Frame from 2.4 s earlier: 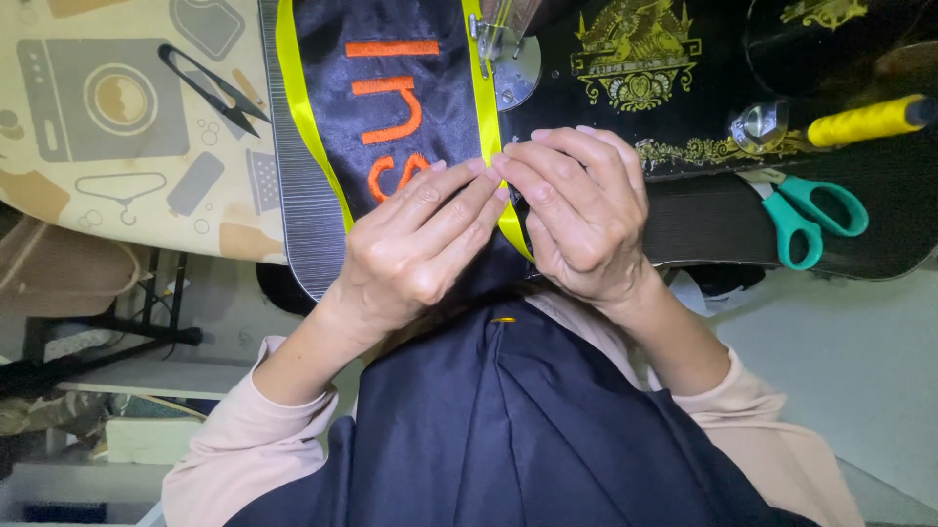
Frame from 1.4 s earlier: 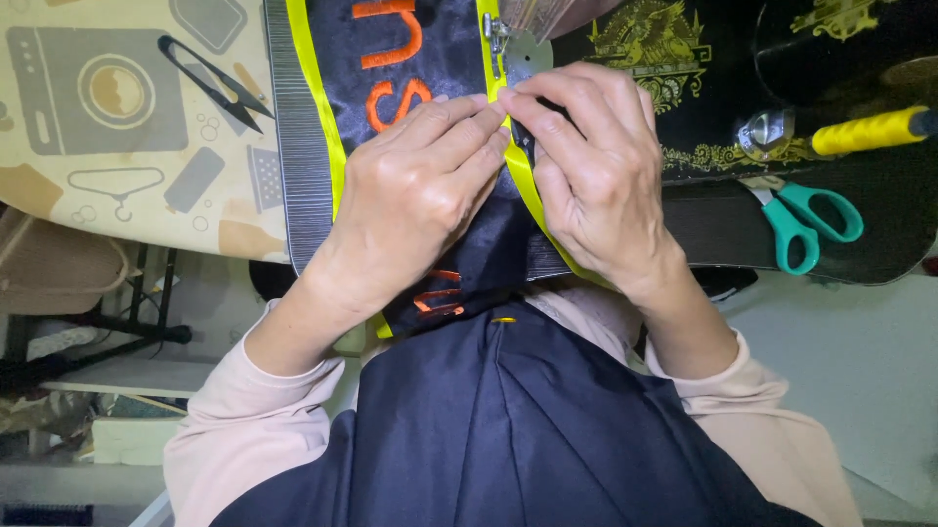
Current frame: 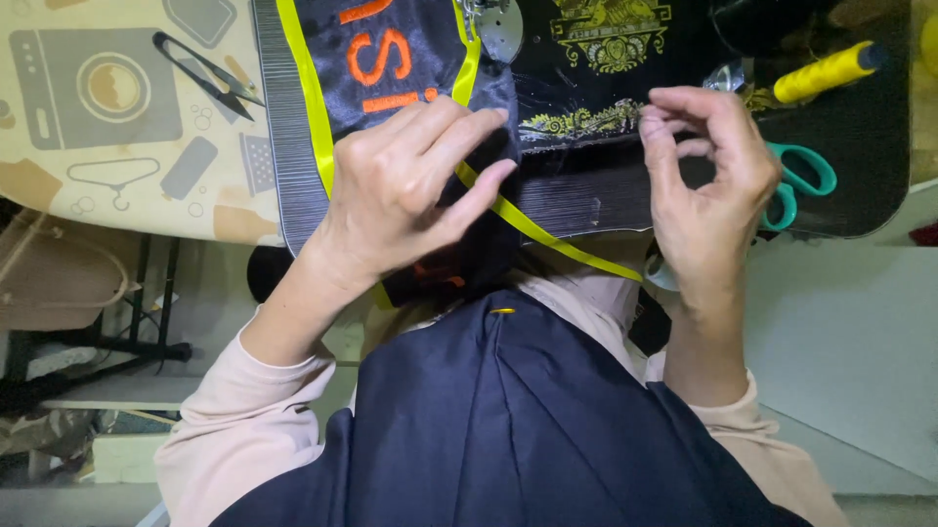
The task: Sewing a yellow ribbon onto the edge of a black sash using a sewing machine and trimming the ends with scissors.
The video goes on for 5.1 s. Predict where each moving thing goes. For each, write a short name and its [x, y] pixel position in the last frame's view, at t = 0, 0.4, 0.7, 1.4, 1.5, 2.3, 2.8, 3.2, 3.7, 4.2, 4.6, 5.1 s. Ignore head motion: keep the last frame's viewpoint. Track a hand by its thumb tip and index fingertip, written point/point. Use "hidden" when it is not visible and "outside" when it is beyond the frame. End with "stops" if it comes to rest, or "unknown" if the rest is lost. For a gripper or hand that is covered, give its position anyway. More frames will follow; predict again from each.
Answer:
black satin sash with orange lettering: [403, 95] [411, 88] [406, 135] [395, 137] [396, 138] [407, 146] [414, 144] [407, 137] [405, 131] [402, 134] [402, 127] [415, 132]
yellow satin ribbon: [498, 206] [512, 207] [485, 209] [466, 234] [472, 235] [485, 242] [494, 247] [490, 246] [486, 241] [480, 244] [507, 189] [507, 142]
teal-handled scissors: [784, 173] [784, 173] [749, 160] [650, 295] [631, 289] [700, 135] [605, 281] [550, 238] [538, 223] [553, 208] [667, 236] [747, 194]
left hand: [509, 160]/[496, 120] [514, 150]/[505, 140] [502, 271]/[518, 241] [493, 285]/[491, 276] [500, 297]/[502, 282] [510, 309]/[513, 301] [519, 321]/[522, 316] [502, 337]/[514, 323] [496, 335]/[509, 324] [499, 324]/[505, 314] [532, 234]/[541, 219] [593, 150]/[615, 137]
right hand: [646, 115]/[650, 103] [682, 151]/[683, 147] [787, 202]/[795, 171] [655, 353]/[659, 325] [590, 334]/[619, 318] [626, 163]/[674, 160] [643, 346]/[604, 374] [578, 275]/[552, 338] [552, 255]/[531, 318] [577, 252]/[571, 306] [712, 294]/[658, 314] [791, 242]/[816, 184]

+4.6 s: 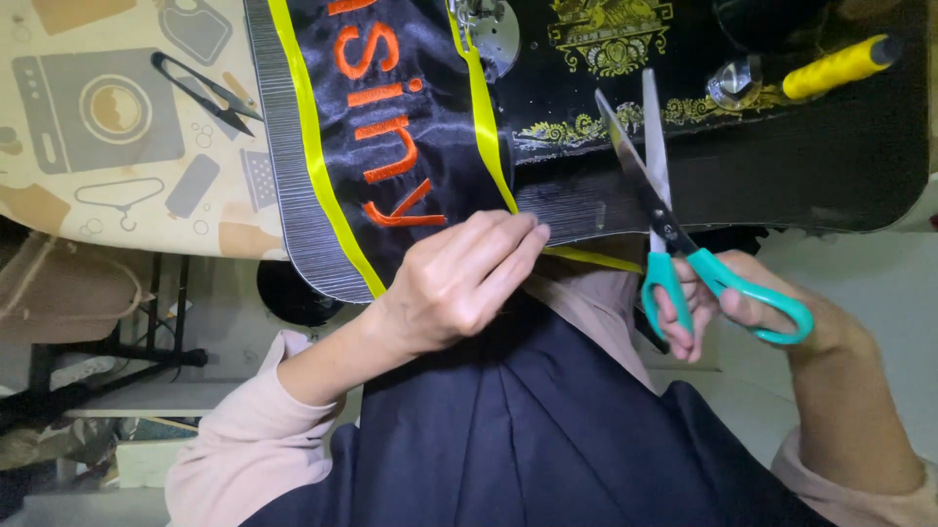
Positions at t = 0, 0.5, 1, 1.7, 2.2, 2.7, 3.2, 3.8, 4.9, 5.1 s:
black satin sash with orange lettering: [399, 139] [412, 143] [421, 139] [415, 158] [415, 158] [415, 158] [405, 102] [397, 110] [391, 106] [387, 100]
yellow satin ribbon: [507, 198] [506, 150] [533, 214] [533, 214] [533, 214] [541, 202] [520, 212] [497, 172] [489, 182] [479, 183]
teal-handled scissors: [673, 239] [757, 188] [754, 153] stops
left hand: [533, 245]/[541, 229] [593, 156]/[616, 142] [556, 217]/[574, 203] [480, 315]/[502, 278] [300, 341]/[309, 339] [305, 341]/[277, 363] [471, 154]/[474, 131] [456, 122]/[466, 100] [438, 107]/[450, 80] [431, 106]/[454, 78]
right hand: [721, 299]/[666, 317] [804, 236]/[828, 176] [805, 198]/[817, 131] [498, 328]/[488, 316] [546, 212]/[555, 197] [534, 218]/[535, 218] [536, 288]/[513, 290] [515, 171]/[518, 178] [500, 156]/[498, 150] [502, 162]/[491, 155]

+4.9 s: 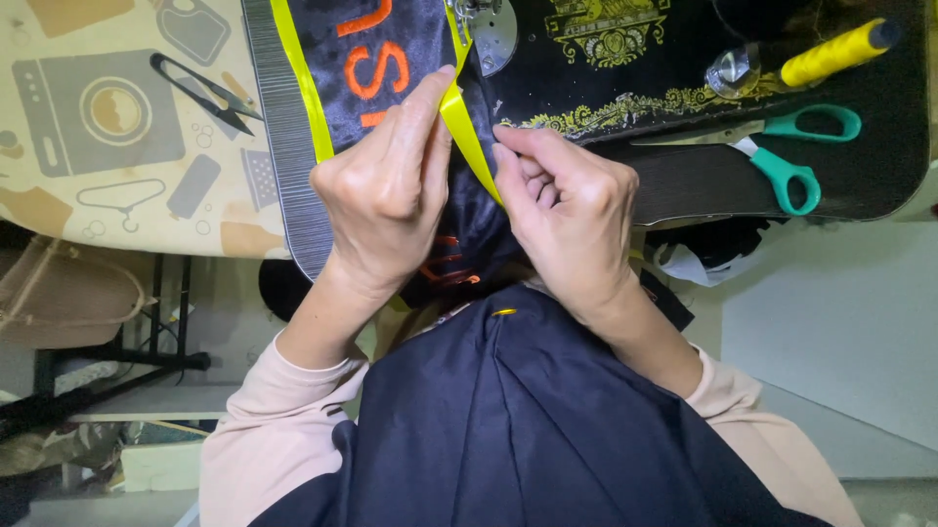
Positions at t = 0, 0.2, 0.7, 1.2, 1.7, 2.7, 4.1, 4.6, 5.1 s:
black satin sash with orange lettering: [388, 102] [384, 97] [393, 111] [396, 114] [393, 116] [398, 109] [409, 121] [400, 125] [406, 112]
yellow satin ribbon: [487, 176] [477, 177] [483, 181] [491, 198] [489, 199] [494, 199] [510, 207] [509, 199] [507, 179]
left hand: [434, 102]/[446, 74] [428, 100]/[450, 72] [458, 137]/[469, 114] [460, 135]/[464, 115] [457, 129]/[460, 110] [464, 133]/[490, 125] [480, 159]/[511, 144] [470, 163]/[499, 153] [479, 159]/[482, 130]
right hand: [498, 150]/[496, 144] [500, 155]/[489, 149] [499, 166]/[501, 154] [500, 197]/[505, 165] [498, 206]/[523, 122] [506, 221]/[494, 170] [530, 228]/[521, 194] [532, 157]/[500, 141] [530, 154]/[498, 138]

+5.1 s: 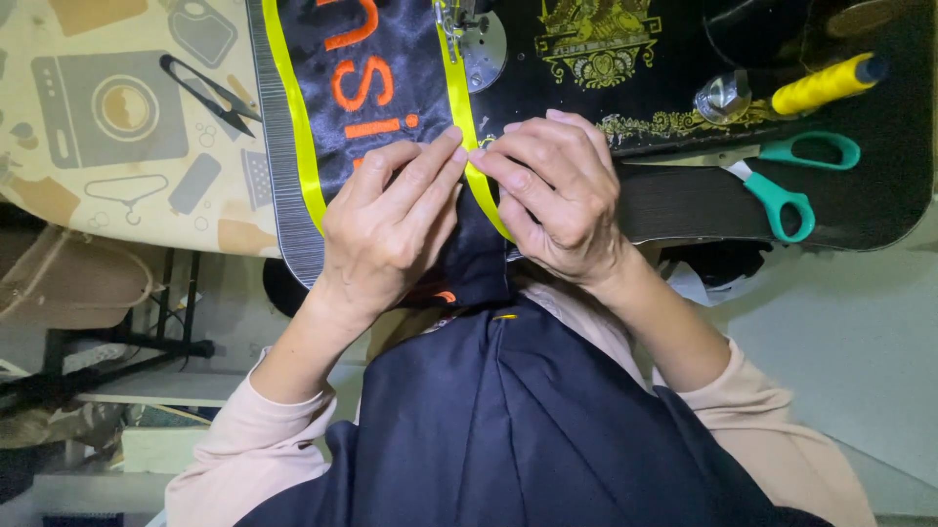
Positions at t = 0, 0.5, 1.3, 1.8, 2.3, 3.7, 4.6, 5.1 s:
black satin sash with orange lettering: [388, 124] [391, 102] [377, 77] [365, 63] [373, 109] [386, 132] [384, 127] [387, 113]
yellow satin ribbon: [482, 195] [485, 177] [466, 141] [461, 117] [481, 136] [478, 219] [483, 210] [480, 187]
left hand: [454, 174]/[459, 146] [459, 163]/[463, 140] [444, 130]/[447, 93] [452, 133]/[441, 73] [458, 180]/[462, 161] [462, 192]/[475, 178] [456, 202]/[480, 174] [456, 188]/[474, 171]
right hand: [506, 172]/[476, 154] [509, 169]/[479, 146] [484, 141]/[463, 105] [467, 128]/[459, 93] [483, 131]/[475, 110] [492, 215]/[491, 219] [501, 180]/[481, 155] [501, 174]/[467, 149]

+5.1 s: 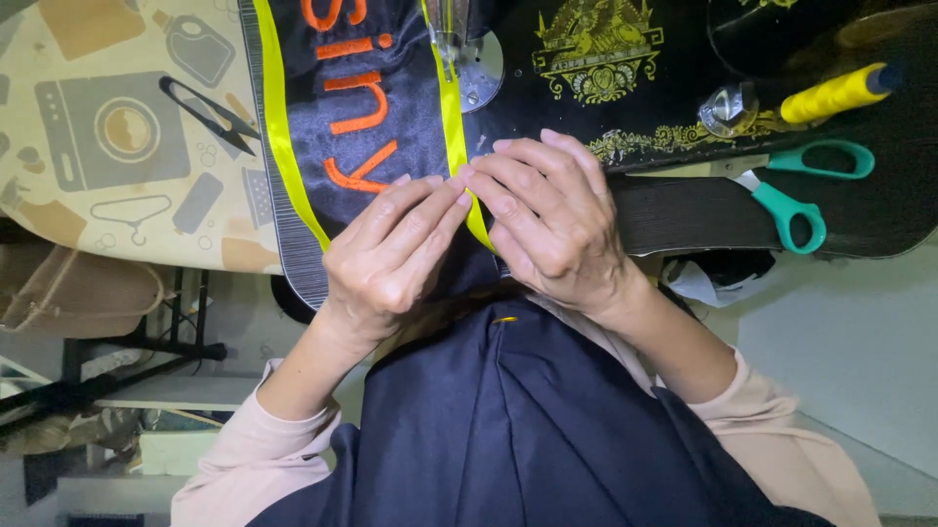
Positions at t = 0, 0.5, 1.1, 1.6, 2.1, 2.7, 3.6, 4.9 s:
black satin sash with orange lettering: [378, 146] [368, 123] [357, 110] [359, 121] [382, 163] [375, 172] [376, 173] [367, 173]
yellow satin ribbon: [475, 217] [470, 188] [459, 145] [480, 166] [467, 222] [474, 241] [478, 247] [470, 243]
teal-handled scissors: [747, 174] [747, 174] [747, 174] [747, 174] [747, 174] [747, 174] [747, 174] [576, 341]
left hand: [449, 224]/[468, 200] [456, 186]/[459, 163] [445, 163]/[448, 127] [450, 166]/[452, 120] [461, 195]/[460, 155] [455, 189]/[451, 160] [458, 210]/[466, 192] [457, 209]/[459, 193]
right hand: [497, 201]/[461, 176] [483, 176]/[456, 139] [456, 152]/[450, 105] [488, 169]/[501, 188] [483, 207]/[506, 195] [564, 245]/[568, 256] [726, 170]/[745, 174] [617, 422]/[587, 410]

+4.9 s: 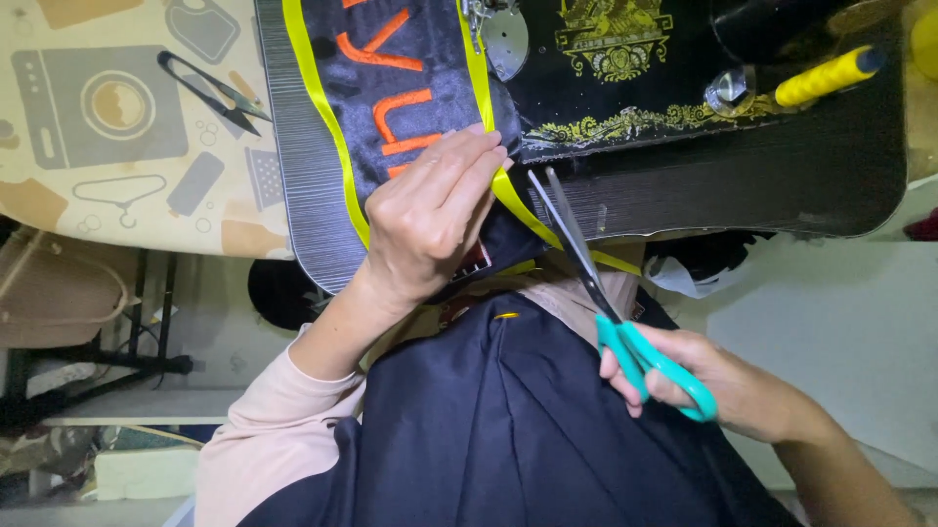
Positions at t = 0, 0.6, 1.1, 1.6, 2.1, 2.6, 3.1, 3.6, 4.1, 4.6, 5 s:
black satin sash with orange lettering: [413, 129] [407, 126] [413, 123] [440, 125] [438, 128] [442, 143] [433, 140] [427, 125] [431, 117] [418, 73] [426, 112]
yellow satin ribbon: [513, 201] [501, 194] [509, 202] [528, 209] [526, 212] [510, 146] [509, 166] [519, 190] [522, 190] [507, 122] [531, 187]
teal-handled scissors: [604, 305] [568, 244] [684, 251] [760, 185] [769, 153] stops
left hand: [503, 165]/[503, 151] [490, 167]/[498, 150] [500, 170]/[501, 157] [515, 168]/[517, 159] [514, 176]/[519, 157] [549, 218]/[544, 171] [511, 231]/[527, 208] [282, 317]/[286, 306] [276, 346]/[264, 346] [483, 140]/[497, 100] [486, 164]/[504, 139]
right hand: [649, 377]/[610, 376] [585, 303]/[574, 326] [719, 331]/[684, 298] [796, 249]/[818, 188] [654, 177]/[695, 121] [537, 213]/[540, 211] [524, 236]/[504, 147] [510, 230]/[497, 153] [490, 201]/[491, 152] [500, 188]/[492, 162] [521, 201]/[540, 202]

